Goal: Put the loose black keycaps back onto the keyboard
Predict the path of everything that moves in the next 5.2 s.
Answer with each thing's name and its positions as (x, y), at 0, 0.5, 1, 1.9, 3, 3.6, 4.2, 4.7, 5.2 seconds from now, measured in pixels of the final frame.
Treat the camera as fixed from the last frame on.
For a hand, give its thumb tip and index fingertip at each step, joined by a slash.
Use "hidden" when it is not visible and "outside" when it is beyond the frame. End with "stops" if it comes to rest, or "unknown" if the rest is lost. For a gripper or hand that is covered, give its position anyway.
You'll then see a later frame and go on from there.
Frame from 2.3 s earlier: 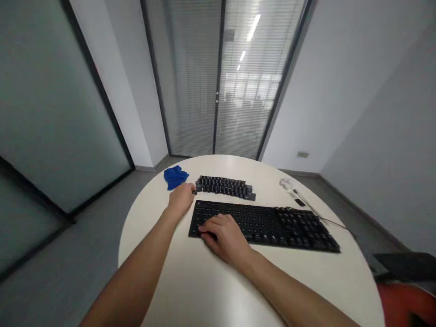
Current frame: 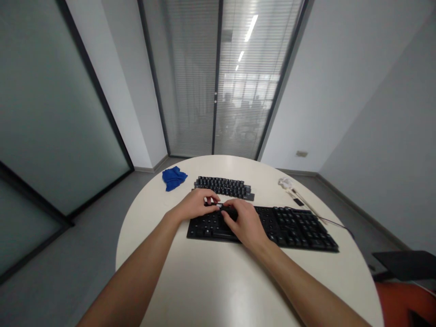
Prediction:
small black keycap: (220, 206) (219, 210) (197, 227) (194, 231) (192, 233) hidden hidden (191, 233) (191, 233)
wide black keycap: (198, 189) (198, 189) (198, 189) (198, 189) (198, 189) (197, 189) (199, 189) (219, 204) (221, 206)
left hand: (217, 208)/(219, 204) (216, 200)/(217, 200) (205, 203)/(207, 200) (207, 208)/(206, 205) (193, 192)/(193, 186) (194, 192)/(194, 189) (202, 190)/(202, 188) (215, 206)/(216, 203) (217, 208)/(218, 206)
right hand: (225, 212)/(224, 207) (222, 213)/(220, 209) (199, 232)/(197, 228) (195, 235)/(193, 232) (197, 238)/(192, 236) (200, 239)/(190, 233) (201, 241)/(191, 234) (226, 211)/(224, 205) (227, 210)/(224, 206)

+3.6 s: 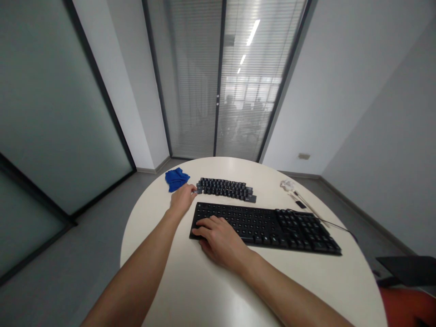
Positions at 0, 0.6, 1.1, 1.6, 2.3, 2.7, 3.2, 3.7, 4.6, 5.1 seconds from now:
wide black keycap: (199, 191) (201, 191) (221, 206) (223, 208) (211, 216) (203, 222) (199, 223) (199, 222) (198, 225) (196, 227)
left hand: (196, 193)/(196, 191) (204, 192)/(205, 189) (217, 207)/(218, 205) (219, 210)/(220, 207) (205, 198)/(206, 199) (205, 205)/(204, 204) (205, 205)/(204, 204) (201, 216)/(205, 204) (197, 225)/(206, 203) (204, 200)/(205, 196)
right hand: (202, 240)/(193, 234) (203, 242)/(193, 235) (228, 212)/(226, 206) (229, 212)/(226, 208) (217, 220)/(213, 217) (209, 225)/(203, 222) (206, 224)/(200, 222) (205, 226)/(199, 224) (202, 236)/(197, 229) (201, 238)/(198, 229)

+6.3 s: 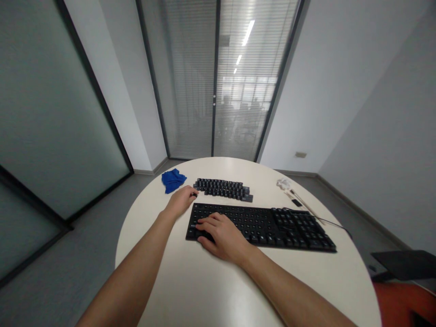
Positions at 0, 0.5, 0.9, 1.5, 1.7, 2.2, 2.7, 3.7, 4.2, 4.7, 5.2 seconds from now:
black letter keycap: (196, 193) (213, 198) (222, 203) (221, 207) (217, 212) (207, 224) (206, 226) (204, 227) stops
black letter keycap: hidden hidden hidden hidden hidden hidden hidden (207, 192) (204, 195) (197, 194) (203, 194)
left hand: (194, 197)/(198, 194) (212, 201)/(219, 195) (222, 206)/(225, 196) (223, 209)/(223, 190) (215, 196)/(216, 195) (206, 210)/(209, 207) (206, 210)/(210, 208) (207, 201)/(212, 192) (206, 198)/(209, 194) (196, 195)/(198, 197) (204, 196)/(205, 192)
right hand: (199, 239)/(195, 229) (225, 209)/(222, 206) (226, 207)/(223, 202) (225, 208)/(221, 203) (219, 215)/(217, 210) (209, 226)/(206, 223) (210, 229)/(207, 225) (207, 231)/(204, 231) (206, 241)/(204, 232) (208, 242)/(206, 233) (209, 234)/(206, 229)

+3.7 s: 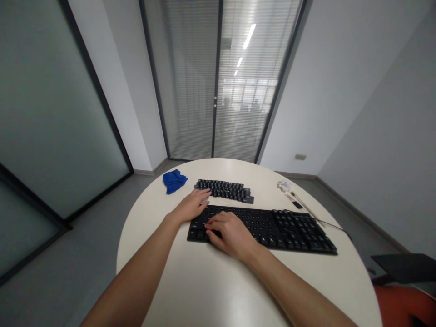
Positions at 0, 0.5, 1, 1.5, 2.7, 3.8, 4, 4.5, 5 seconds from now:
black letter keycap: (208, 193) (205, 196) (197, 195) (203, 195) (220, 216) (212, 227) stops
left hand: (208, 202)/(212, 193) (207, 199)/(210, 196) (196, 196)/(199, 198) (205, 197)/(206, 193) (217, 205)/(218, 203) (211, 209)/(215, 206) (211, 209)/(214, 206) (211, 207)/(213, 205) (210, 205)/(216, 191)
right hand: (208, 232)/(204, 232) (206, 242)/(205, 233) (209, 243)/(206, 234) (210, 235)/(207, 230) (221, 219)/(219, 216) (217, 230)/(211, 230) (217, 230)/(211, 230) (216, 233)/(210, 232) (214, 242)/(210, 235)

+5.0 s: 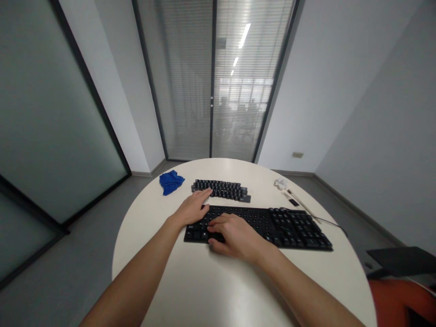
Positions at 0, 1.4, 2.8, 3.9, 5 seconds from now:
black letter keycap: (208, 193) (199, 197) (221, 212) (215, 227) (214, 228)
left hand: (207, 205)/(213, 191) (198, 199)/(201, 200) (215, 210)/(217, 208) (211, 213)/(214, 210) (211, 206)/(214, 203)
right hand: (211, 242)/(208, 234) (212, 245)/(209, 236) (223, 217)/(222, 212) (218, 231)/(217, 232) (218, 235)/(214, 233)

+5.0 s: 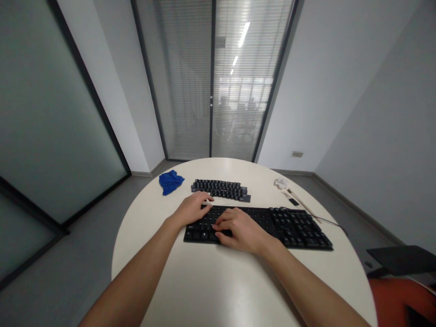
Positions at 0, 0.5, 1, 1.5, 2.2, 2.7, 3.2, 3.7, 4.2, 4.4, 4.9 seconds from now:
black letter keycap: (213, 193) (213, 193) (212, 194) (204, 196) (197, 197) (197, 197) (212, 200) (223, 208) (224, 214) (224, 220) (222, 225)
left hand: (210, 206)/(214, 202) (213, 209)/(216, 195) (215, 210)/(215, 202) (207, 199)/(205, 205) (196, 199)/(194, 198) (198, 200)/(199, 198) (212, 202)/(215, 200) (221, 211)/(222, 196) (217, 207)/(219, 201) (215, 212)/(219, 206) (214, 215)/(218, 208)
right hand: (217, 235)/(214, 233) (219, 242)/(214, 232) (219, 244)/(213, 232) (219, 244)/(216, 234) (217, 238)/(214, 233) (218, 234)/(215, 234) (226, 214)/(222, 212) (225, 215)/(220, 208) (225, 218)/(224, 214) (225, 223)/(223, 219) (222, 229)/(223, 227)

